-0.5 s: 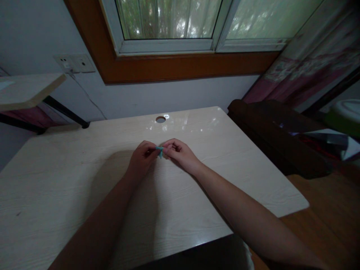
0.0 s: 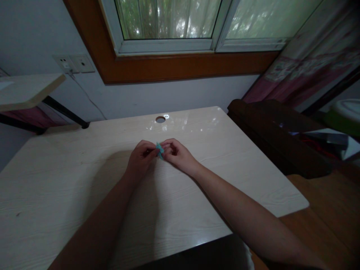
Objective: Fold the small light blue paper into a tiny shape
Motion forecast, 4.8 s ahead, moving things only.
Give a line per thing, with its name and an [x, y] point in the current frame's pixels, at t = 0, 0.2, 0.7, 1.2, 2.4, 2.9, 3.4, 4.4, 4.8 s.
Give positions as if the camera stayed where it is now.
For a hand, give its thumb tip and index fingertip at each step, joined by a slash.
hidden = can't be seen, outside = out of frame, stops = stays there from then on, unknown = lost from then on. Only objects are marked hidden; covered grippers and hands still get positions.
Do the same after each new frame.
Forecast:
left hand: [158, 152]/[158, 151] [159, 152]/[157, 150] [158, 151]/[153, 142] [154, 147]/[157, 145] [159, 154]/[159, 150] [161, 157]/[160, 147] [154, 147]/[154, 152] [151, 145]/[153, 153] [156, 147]/[156, 152]
right hand: [162, 155]/[162, 146] [162, 154]/[163, 147] [162, 153]/[160, 149] [162, 152]/[160, 154] [170, 147]/[164, 147] [170, 147]/[164, 145] [163, 151]/[161, 154] [164, 152]/[163, 151] [165, 152]/[163, 148]

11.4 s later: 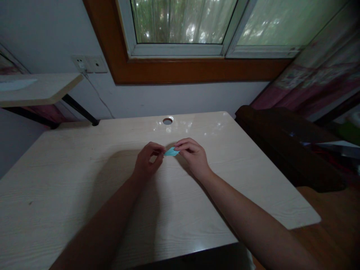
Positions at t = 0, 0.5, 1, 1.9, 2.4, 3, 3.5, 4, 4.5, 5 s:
left hand: [162, 155]/[164, 151] [168, 156]/[166, 153] [164, 152]/[164, 151] [168, 156]/[166, 149] [167, 154]/[162, 144] [167, 154]/[166, 147] [170, 155]/[167, 157] [166, 152]/[165, 157] stops
right hand: [178, 149]/[176, 151] [176, 150]/[173, 151] [171, 153]/[171, 145] [172, 152]/[174, 144] [175, 148]/[173, 143] [171, 153]/[171, 150] [172, 150]/[174, 146] [171, 155]/[168, 153] stops

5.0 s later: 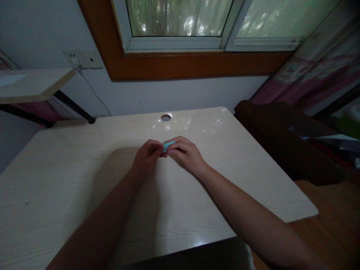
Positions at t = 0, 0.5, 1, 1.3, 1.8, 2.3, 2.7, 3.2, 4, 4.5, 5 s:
left hand: [164, 149]/[161, 148] [167, 154]/[164, 151] [167, 154]/[164, 145] [167, 153]/[163, 146] [168, 155]/[164, 144] [168, 154]/[163, 146] [169, 155]/[167, 153] [165, 151]/[165, 154] [168, 154]/[166, 154] stops
right hand: [170, 151]/[167, 152] [170, 149]/[170, 145] [171, 148]/[171, 146] [170, 149]/[171, 143] [170, 150]/[173, 141] [173, 147]/[174, 141] [171, 148]/[174, 144] [170, 151]/[166, 151] [169, 151]/[169, 151] [170, 148]/[173, 145] [168, 151]/[171, 144]

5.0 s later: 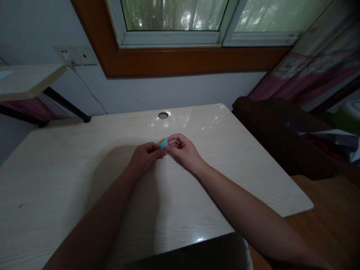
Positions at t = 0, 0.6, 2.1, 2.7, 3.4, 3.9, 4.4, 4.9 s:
right hand: [166, 149]/[168, 141] [168, 144]/[172, 140] [168, 145]/[170, 136] [167, 144]/[170, 136] [175, 136]/[174, 133] [167, 146]/[168, 136] [165, 147]/[166, 145] [163, 148]/[164, 148]

